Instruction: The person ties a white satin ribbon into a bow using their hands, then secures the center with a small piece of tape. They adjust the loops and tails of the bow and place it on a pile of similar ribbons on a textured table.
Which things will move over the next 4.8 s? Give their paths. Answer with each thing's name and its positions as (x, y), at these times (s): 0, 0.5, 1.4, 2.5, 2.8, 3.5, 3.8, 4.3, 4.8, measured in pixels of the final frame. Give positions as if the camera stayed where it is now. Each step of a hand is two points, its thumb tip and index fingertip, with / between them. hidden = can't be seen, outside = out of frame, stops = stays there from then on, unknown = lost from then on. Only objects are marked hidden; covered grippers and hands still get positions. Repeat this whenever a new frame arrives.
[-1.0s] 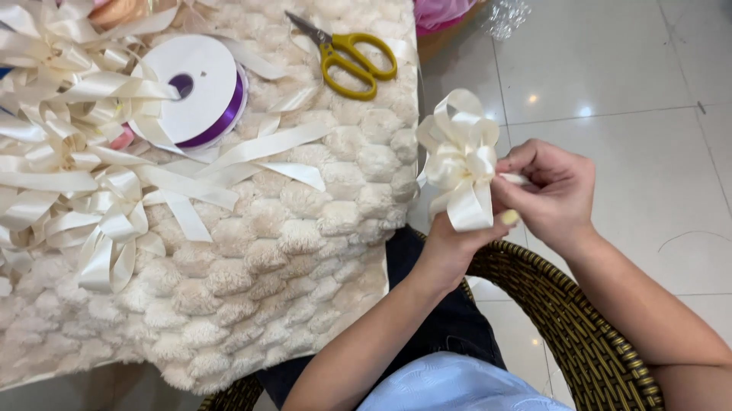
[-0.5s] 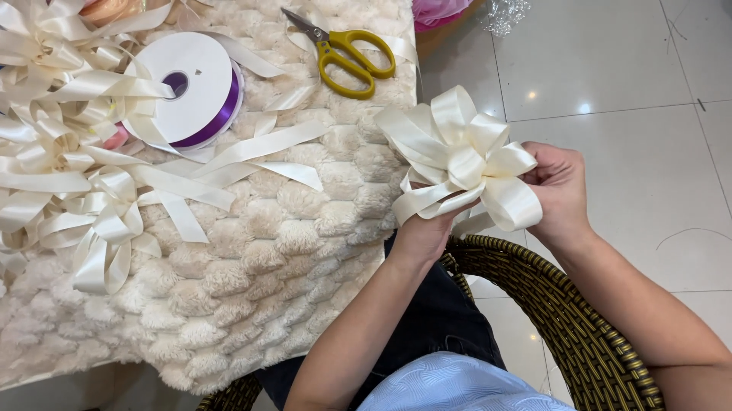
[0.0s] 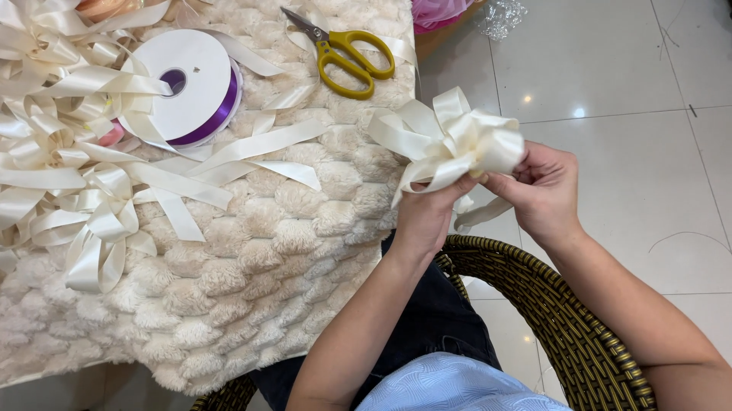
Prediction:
white satin ribbon bow: (457, 143) (406, 116) (438, 123) (450, 130) (443, 129) (398, 112) (410, 112) (408, 135) (372, 120)
left hand: (486, 173)/(469, 137) (428, 127)/(442, 116) (461, 131)/(469, 125) (479, 151)/(483, 139) (475, 154)/(475, 135) (421, 119)/(440, 115) (427, 121)/(447, 110) (429, 159)/(434, 158) (388, 157)/(380, 168)
right hand: (477, 173)/(488, 160) (479, 187)/(477, 184) (512, 168)/(498, 133) (482, 172)/(485, 167) (482, 206)/(487, 191) (495, 172)/(483, 135) (483, 167)/(472, 175) (478, 76)/(484, 95) outside/(457, 45)

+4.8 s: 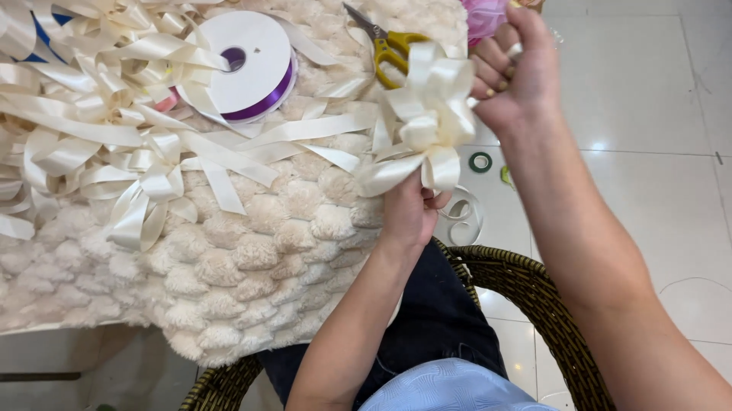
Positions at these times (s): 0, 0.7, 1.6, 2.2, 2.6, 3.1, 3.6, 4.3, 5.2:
white satin ribbon bow: (426, 120) (383, 132) (375, 140) (401, 147) (452, 164) (465, 192) (469, 197) (530, 212) (516, 180)
left hand: (435, 158)/(424, 168) (415, 233)/(423, 252) (411, 223)/(414, 251) (398, 223)/(408, 249) (419, 234)/(434, 229) (480, 267)/(479, 276) (490, 265)/(511, 269) (442, 216)/(447, 190) (448, 200)/(450, 189)
right hand: (503, 9)/(522, 58) (413, 16)/(429, 55) (392, 22)/(389, 42) (439, 43)/(439, 36) (469, 189)/(457, 151) (507, 205)/(481, 201) (498, 233)/(478, 235) (563, 188)/(556, 212) (584, 156)/(583, 163)

